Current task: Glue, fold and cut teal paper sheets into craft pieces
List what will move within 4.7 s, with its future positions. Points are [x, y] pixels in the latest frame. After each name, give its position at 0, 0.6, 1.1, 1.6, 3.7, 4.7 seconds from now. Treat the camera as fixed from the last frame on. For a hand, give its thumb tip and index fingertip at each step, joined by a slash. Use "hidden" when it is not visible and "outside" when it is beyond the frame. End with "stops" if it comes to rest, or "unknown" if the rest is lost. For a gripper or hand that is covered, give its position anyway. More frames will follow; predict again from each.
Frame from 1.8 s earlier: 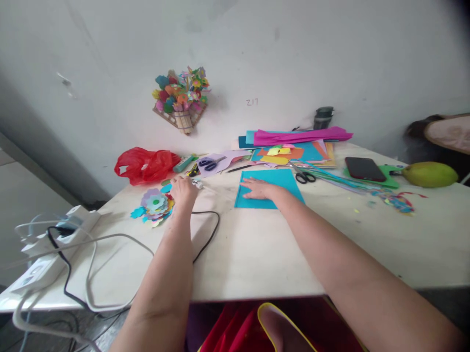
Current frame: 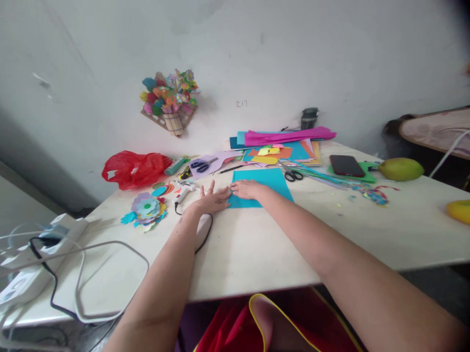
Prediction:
left hand: [230, 205]/[232, 194] [232, 201]/[237, 194] [233, 201]/[237, 195] [235, 201]/[237, 195] [239, 194]/[238, 184] [247, 215]/[240, 198]

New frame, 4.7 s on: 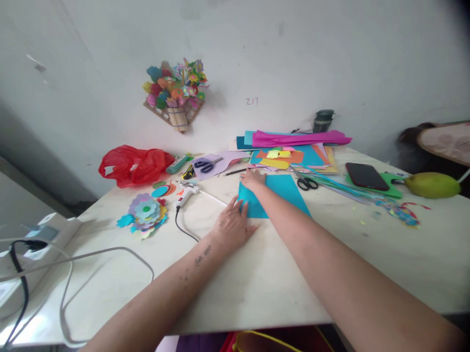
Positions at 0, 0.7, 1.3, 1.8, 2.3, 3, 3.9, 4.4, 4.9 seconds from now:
teal paper sheet: [272, 196] [271, 195] [270, 195] [272, 195] [271, 193] [274, 196] [252, 173] [251, 169] [246, 173]
left hand: [258, 227]/[249, 205] [237, 202]/[231, 208] [239, 196]/[233, 197] [239, 197]/[234, 188] [240, 196]/[241, 191] [243, 194]/[243, 196] [224, 181]/[227, 184] [222, 180]/[226, 188] [226, 179]/[227, 184]
right hand: [240, 177]/[240, 175] [241, 179]/[240, 174] [261, 174]/[263, 177] [263, 173]/[262, 177] [245, 175]/[250, 184] [246, 176]/[247, 176] [275, 169]/[278, 175] [279, 167]/[281, 172] [300, 171]/[304, 170]

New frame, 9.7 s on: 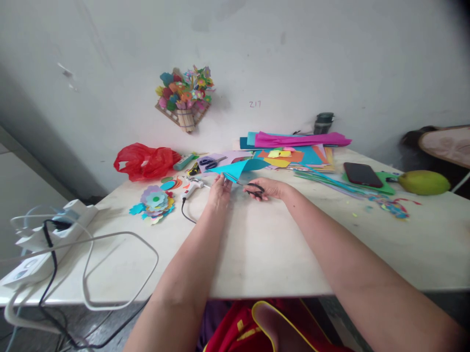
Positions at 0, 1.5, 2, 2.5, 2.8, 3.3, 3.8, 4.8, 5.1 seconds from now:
black-handled scissors: [250, 189] [259, 191] stops
right hand: [244, 190]/[245, 193] [254, 193]/[255, 195] [250, 192]/[256, 195] [248, 193]/[257, 195] [249, 192]/[256, 195] [254, 192]/[260, 195] [258, 194]/[258, 196] [253, 194]/[256, 197] [253, 194]/[257, 196]

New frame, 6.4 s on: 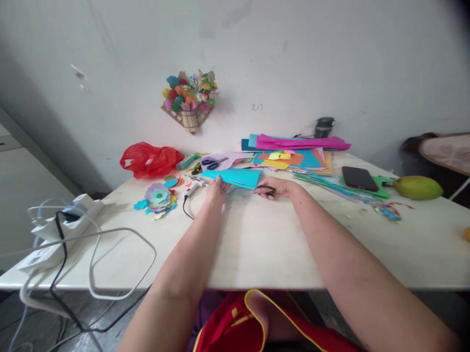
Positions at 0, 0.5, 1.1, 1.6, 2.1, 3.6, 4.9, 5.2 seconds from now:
right hand: [255, 193]/[257, 196] [254, 195]/[260, 195] [255, 193]/[260, 195] [256, 193]/[262, 195] [254, 192]/[261, 186] [248, 193]/[253, 196] [253, 194]/[258, 195] [252, 194]/[254, 195]

